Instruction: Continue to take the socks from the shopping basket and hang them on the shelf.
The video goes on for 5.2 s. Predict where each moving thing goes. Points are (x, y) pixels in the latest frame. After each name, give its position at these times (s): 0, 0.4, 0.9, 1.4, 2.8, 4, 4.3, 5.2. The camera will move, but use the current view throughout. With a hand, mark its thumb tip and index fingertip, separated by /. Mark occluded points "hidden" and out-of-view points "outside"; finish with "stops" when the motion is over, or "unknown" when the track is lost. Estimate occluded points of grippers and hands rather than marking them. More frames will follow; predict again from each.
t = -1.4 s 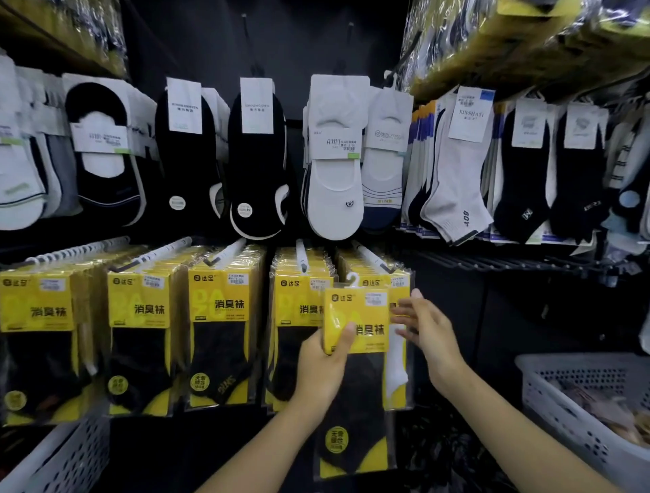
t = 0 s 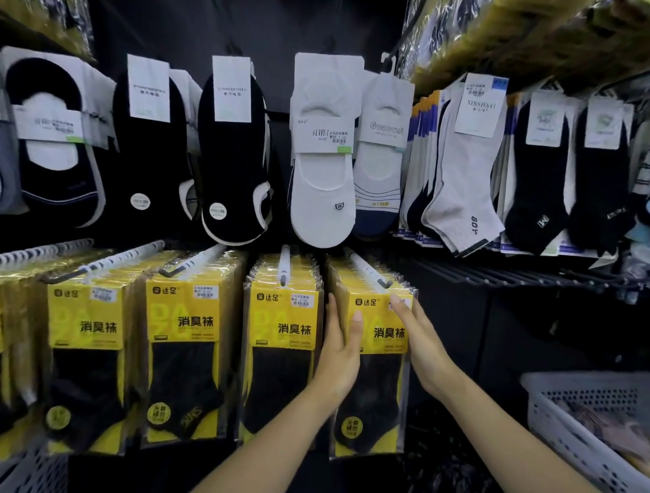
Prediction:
left hand: (361, 309)/(332, 287) (368, 336)/(333, 308) (327, 349)/(313, 315) (265, 334)/(248, 310) (165, 324)/(156, 304) (72, 365)/(93, 334) (29, 342)/(14, 316) (48, 331)/(62, 304)
right hand: (390, 297)/(379, 286) (381, 332)/(388, 305) (387, 337)/(412, 311) (300, 318)/(317, 298) (196, 309)/(239, 297) (179, 356)/(212, 317) (69, 356)/(124, 309) (89, 325)/(119, 302)

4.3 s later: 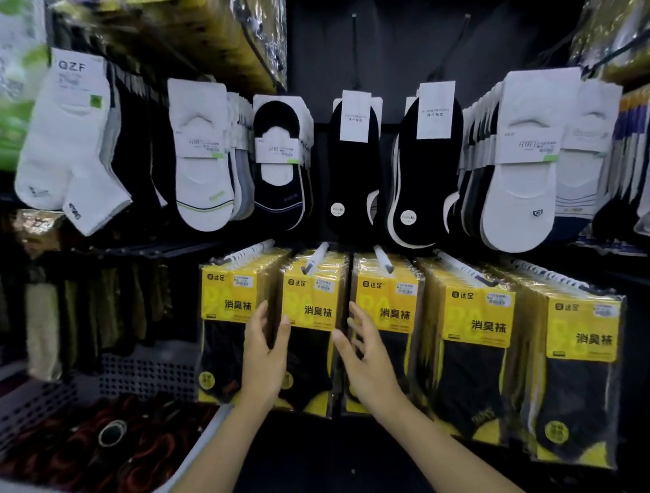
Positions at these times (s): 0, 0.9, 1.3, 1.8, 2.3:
left hand: (287, 315)/(266, 296) (289, 309)/(284, 289) (295, 356)/(281, 336) (207, 314)/(196, 293) (212, 296)/(223, 288)
right hand: (331, 329)/(348, 296) (316, 307)/(325, 291) (313, 341)/(333, 323) (281, 322)/(306, 283) (239, 290)/(271, 282)

